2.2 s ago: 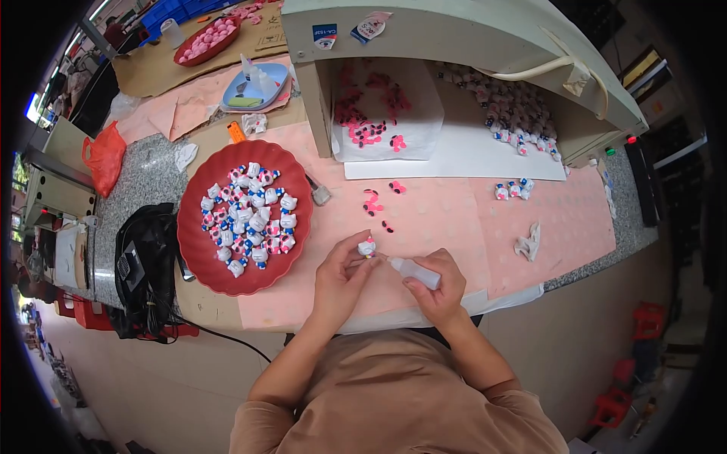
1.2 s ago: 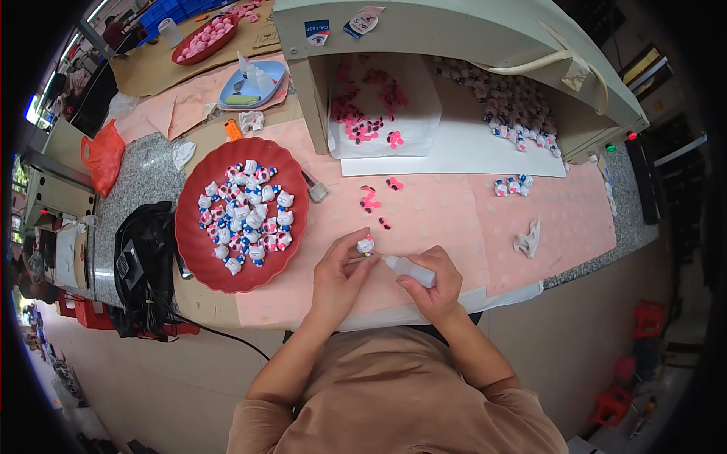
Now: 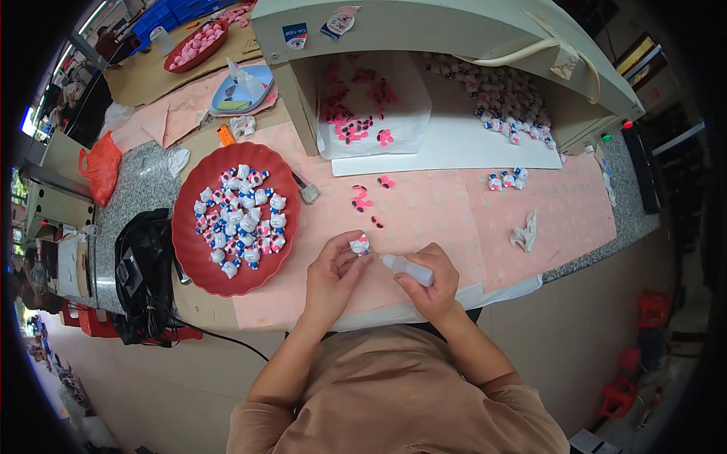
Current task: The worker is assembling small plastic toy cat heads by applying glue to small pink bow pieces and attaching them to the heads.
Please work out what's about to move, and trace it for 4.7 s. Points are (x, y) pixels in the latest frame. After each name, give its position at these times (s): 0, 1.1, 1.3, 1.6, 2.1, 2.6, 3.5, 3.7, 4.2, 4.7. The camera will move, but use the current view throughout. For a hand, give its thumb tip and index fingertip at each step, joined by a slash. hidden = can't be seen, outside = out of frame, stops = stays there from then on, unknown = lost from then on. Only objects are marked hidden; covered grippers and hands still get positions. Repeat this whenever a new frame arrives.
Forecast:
translucent glue bottle: (408, 269) (408, 269) (409, 266) (420, 250) (408, 228) (415, 257) (417, 266) (418, 268) (419, 265) (444, 245)
white and blue toy cat: (359, 245) (356, 246) (359, 245) (352, 245) (348, 252) (373, 260) (385, 265) (385, 272) (385, 269) (352, 262)
small pink and black piece: (377, 222) (377, 222) (377, 222) (377, 222) (377, 224) (376, 263) (390, 266) (391, 272) (390, 268) (359, 261)
left hand: (365, 260)/(359, 233) (363, 257)/(356, 236) (364, 257)/(358, 235) (357, 259)/(350, 234) (348, 266)/(342, 236) (375, 275)/(371, 243) (377, 276)/(382, 255) (377, 281)/(384, 263) (377, 280)/(382, 259) (340, 274)/(341, 252)
right hand: (390, 277)/(409, 258) (391, 274)/(410, 257) (391, 274)/(409, 256) (404, 258)/(419, 244) (387, 229)/(390, 227) (388, 266)/(388, 263) (389, 278)/(394, 259) (390, 282)/(395, 268) (391, 278)/(392, 265) (426, 243)/(422, 235)

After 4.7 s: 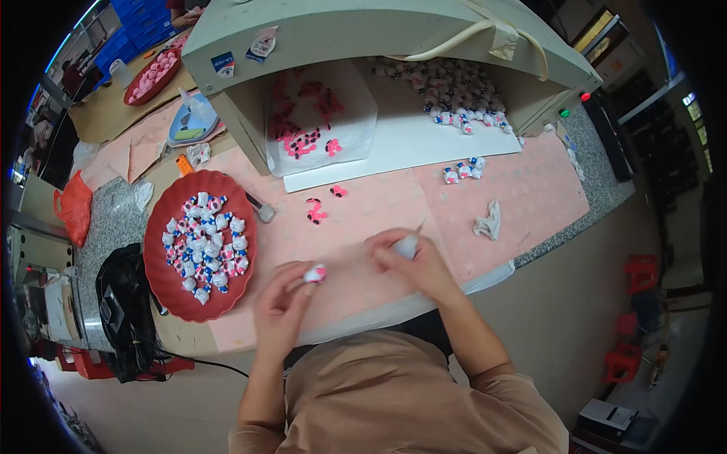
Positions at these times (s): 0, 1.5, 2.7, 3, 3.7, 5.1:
translucent glue bottle: (406, 245) (380, 248) (381, 265) (379, 265) (377, 269) (382, 264)
white and blue toy cat: (450, 176) (319, 255) (327, 248) stops
left hand: (305, 286)/(302, 265) (318, 260)/(324, 237) (334, 262)/(325, 237) stops
right hand: (387, 246)/(383, 238) (367, 262)/(374, 251) (367, 272)/(383, 254) (364, 272)/(380, 253) (361, 276)/(377, 257) (369, 268)/(384, 255)

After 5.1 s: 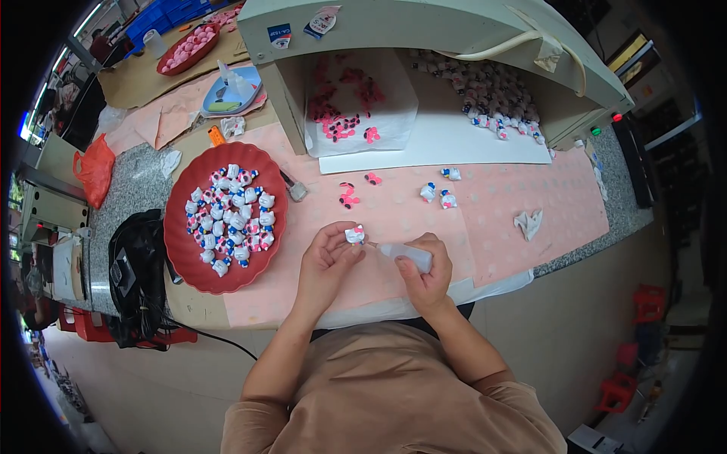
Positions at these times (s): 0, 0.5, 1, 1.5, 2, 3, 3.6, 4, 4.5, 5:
translucent glue bottle: (407, 255) (413, 250) (369, 198) (414, 217) (405, 252) (404, 258) (444, 244) (462, 236) (436, 237) (400, 264)
white and blue toy cat: (354, 235) (353, 235) (329, 243) (344, 246) (365, 252) (371, 260) (268, 236) hidden hidden hidden
white and blue toy cat: (427, 193) (427, 193) (427, 193) (427, 193) (427, 193) (427, 193) (427, 193) (400, 211) (358, 240) (348, 246)
small pink and black piece: (345, 203) (345, 203) (347, 203) (376, 217) (367, 254) (376, 260) hidden hidden hidden hidden
left hand: (358, 248)/(353, 225) (354, 248)/(350, 225) (328, 256)/(327, 233) (342, 260)/(341, 232) (363, 266)/(361, 236) (364, 266)/(368, 248) (279, 247)/(267, 225) (427, 209)/(442, 184) (349, 230)/(361, 218) (352, 262)/(348, 233)
right hand: (393, 258)/(410, 246) (399, 251)/(416, 242) (363, 204)/(365, 192) (387, 223)/(385, 218) (380, 259)/(378, 255) (374, 270)/(379, 253) (423, 242)/(412, 230) (439, 241)/(450, 227) (439, 240)/(438, 232) (389, 271)/(405, 254)

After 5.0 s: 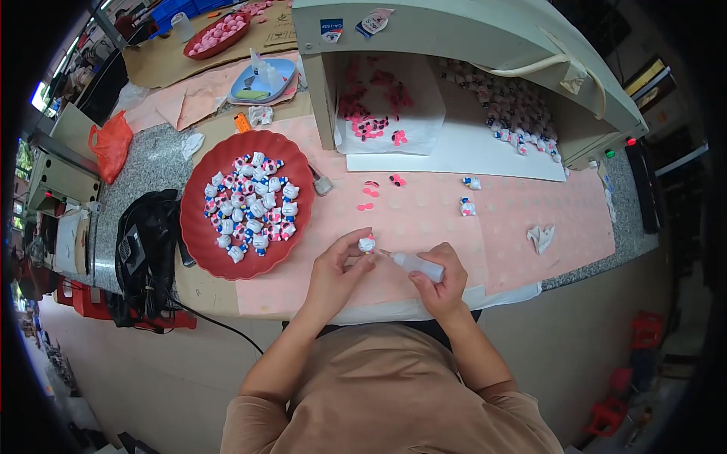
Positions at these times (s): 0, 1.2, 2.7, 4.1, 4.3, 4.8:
translucent glue bottle: (418, 266) (414, 269) (417, 264) (364, 204) (417, 224) (402, 246)
white and blue toy cat: (367, 244) (368, 246) (366, 246) (347, 249) (358, 247) (363, 251)
small pink and black piece: (365, 207) (365, 207) (365, 207) hidden (377, 229) (365, 254)
left hand: (370, 260)/(368, 232) (373, 261)/(369, 232) (371, 259)/(366, 238) (351, 263)/(347, 233) (358, 260)/(353, 230) (365, 266)/(362, 237)
right hand: (407, 272)/(424, 256) (395, 280)/(415, 258) (399, 273)/(419, 255) (362, 211)/(366, 203) (386, 230)/(386, 228) (378, 257)/(378, 253)

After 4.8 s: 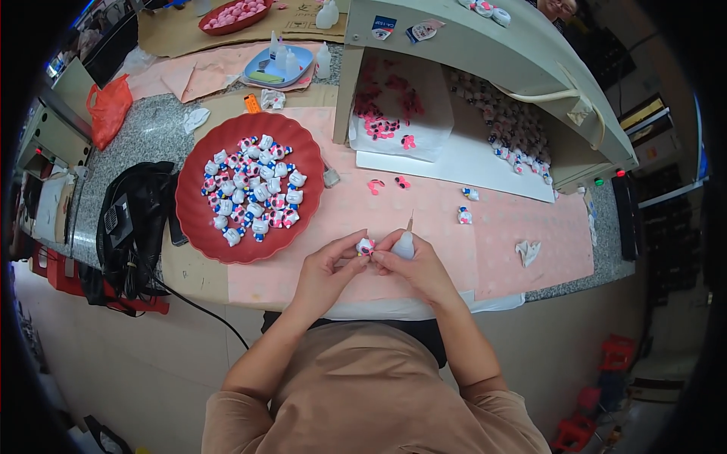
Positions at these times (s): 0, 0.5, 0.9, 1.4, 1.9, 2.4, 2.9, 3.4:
translucent glue bottle: (403, 245) (404, 251) (409, 253) (457, 256) (498, 252) (443, 257) (430, 259) (425, 262)
white and blue toy cat: (365, 246) (369, 250) (376, 255) (285, 203) hidden hidden hidden hidden
white and blue toy cat: (465, 216) (465, 216) (465, 216) (465, 216) (427, 222) (386, 230) stops
small pink and black piece: (368, 249) (376, 251) (381, 256) hidden hidden hidden hidden hidden
left hand: (364, 262)/(363, 233) (363, 261)/(367, 238) (367, 263)/(373, 245) (302, 220)/(293, 192) (456, 231)/(470, 219) (389, 244)/(386, 214) (385, 246)/(384, 220) (386, 247)/(384, 221)
right hand: (379, 253)/(378, 250) (378, 258)/(384, 251) (379, 264)/(383, 252) (442, 248)/(436, 239) (491, 252)/(491, 240) (442, 256)/(451, 248) (415, 262)/(434, 249) (410, 266)/(430, 251)

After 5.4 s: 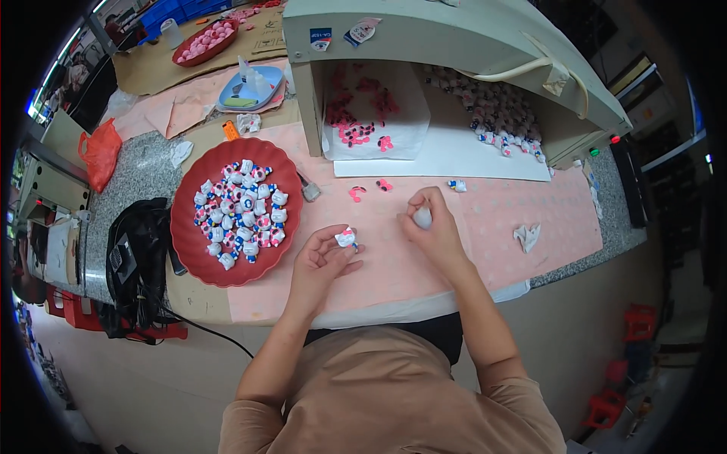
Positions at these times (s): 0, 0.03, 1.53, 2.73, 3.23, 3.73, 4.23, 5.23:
translucent glue bottle: (423, 217) (420, 209) (421, 257) (406, 265) (408, 263) (466, 255) (496, 260) (446, 251)
white and blue toy cat: (345, 237) (347, 238) (380, 256) (373, 260) (372, 259) hidden hidden hidden
white and blue toy cat: (457, 185) (457, 185) (457, 185) (457, 185) (457, 185) (457, 185) (457, 185) (380, 231)
small pink and black piece: (382, 186) (382, 186) (384, 260) (379, 260) (379, 259) hidden hidden hidden
left hand: (352, 251)/(348, 230) (352, 251)/(348, 229) (378, 271)/(378, 242) (368, 267)/(373, 251) (365, 268)/(371, 249) (292, 363)/(199, 403) (586, 423)/(630, 358) (385, 243)/(381, 216)
right hand: (400, 216)/(414, 206) (399, 210)/(411, 200) (394, 264)/(393, 261) (378, 269)/(380, 257) (379, 268)/(378, 255) (445, 242)/(436, 231) (493, 243)/(481, 232) (439, 251)/(447, 242)

